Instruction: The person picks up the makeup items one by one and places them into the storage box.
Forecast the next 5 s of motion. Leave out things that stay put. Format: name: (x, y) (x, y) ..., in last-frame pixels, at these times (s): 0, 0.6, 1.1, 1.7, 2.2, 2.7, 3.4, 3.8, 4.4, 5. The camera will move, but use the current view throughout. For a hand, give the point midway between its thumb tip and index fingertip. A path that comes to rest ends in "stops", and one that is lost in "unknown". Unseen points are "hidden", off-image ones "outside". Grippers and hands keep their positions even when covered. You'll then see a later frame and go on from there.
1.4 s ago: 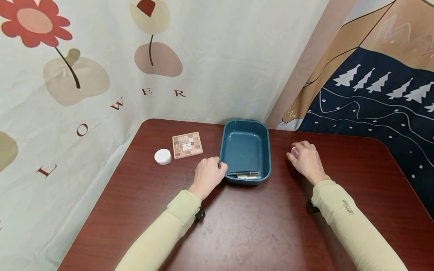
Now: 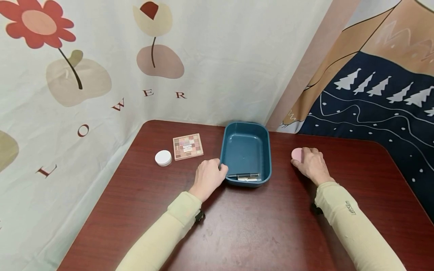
round pink compact: (298, 154) (299, 155) (299, 156) (295, 154) (289, 152) (284, 151) (280, 150) (279, 150) (274, 150) (268, 151)
right hand: (294, 156) (295, 157) (295, 158) (290, 155) (283, 153) (279, 152) (275, 151) (274, 151) (268, 152) (262, 152)

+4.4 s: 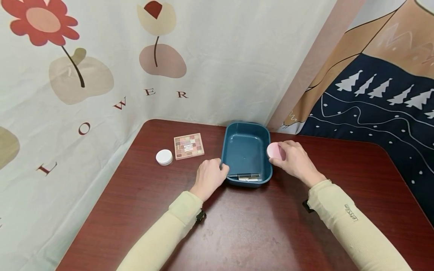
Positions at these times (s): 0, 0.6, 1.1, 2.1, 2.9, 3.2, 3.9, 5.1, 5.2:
round pink compact: (275, 151) (270, 151) (264, 152) (252, 155) (246, 158) (244, 159) (241, 162) (234, 163) (234, 163)
right hand: (270, 152) (263, 152) (256, 154) (244, 156) (238, 161) (236, 162) (234, 163) (227, 165) (227, 165)

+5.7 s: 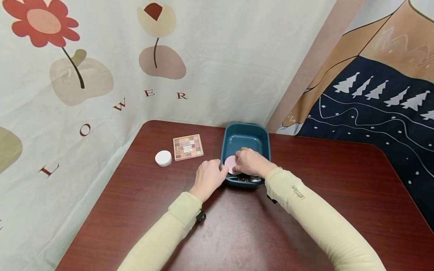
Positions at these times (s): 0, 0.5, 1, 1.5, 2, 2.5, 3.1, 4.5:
right hand: (229, 165) (238, 160) (249, 157) (262, 159) (263, 165) (262, 173) stops

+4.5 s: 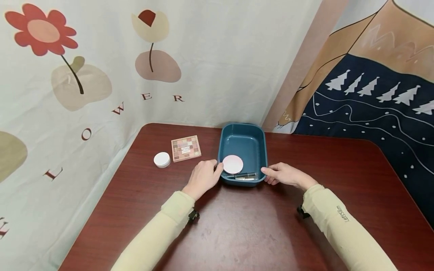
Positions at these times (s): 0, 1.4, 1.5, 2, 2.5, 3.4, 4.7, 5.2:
small round white jar: (162, 160) hidden hidden (165, 158) (164, 158) (164, 158) (174, 153) (183, 151)
left hand: (211, 169) (171, 157) (169, 157) (162, 155) (159, 157) (159, 158) (169, 151) (179, 150)

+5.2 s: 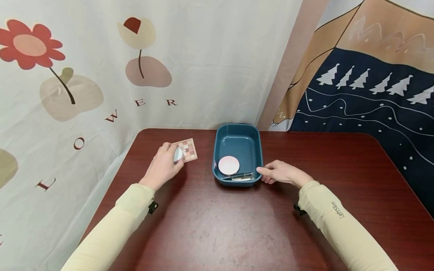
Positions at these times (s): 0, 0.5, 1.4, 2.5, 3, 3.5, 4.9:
small round white jar: (176, 154) (183, 152) (203, 150) (226, 149) (234, 149) (242, 150) (250, 158)
left hand: (173, 154) (181, 152) (200, 149) (224, 148) (232, 148) (240, 149) (248, 160)

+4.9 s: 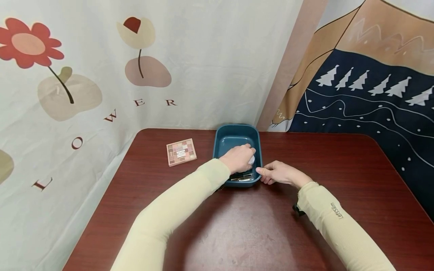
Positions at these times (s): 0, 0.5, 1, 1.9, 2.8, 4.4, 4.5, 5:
left hand: (247, 160) (247, 163) (247, 163) (233, 147) (206, 138) (185, 145) stops

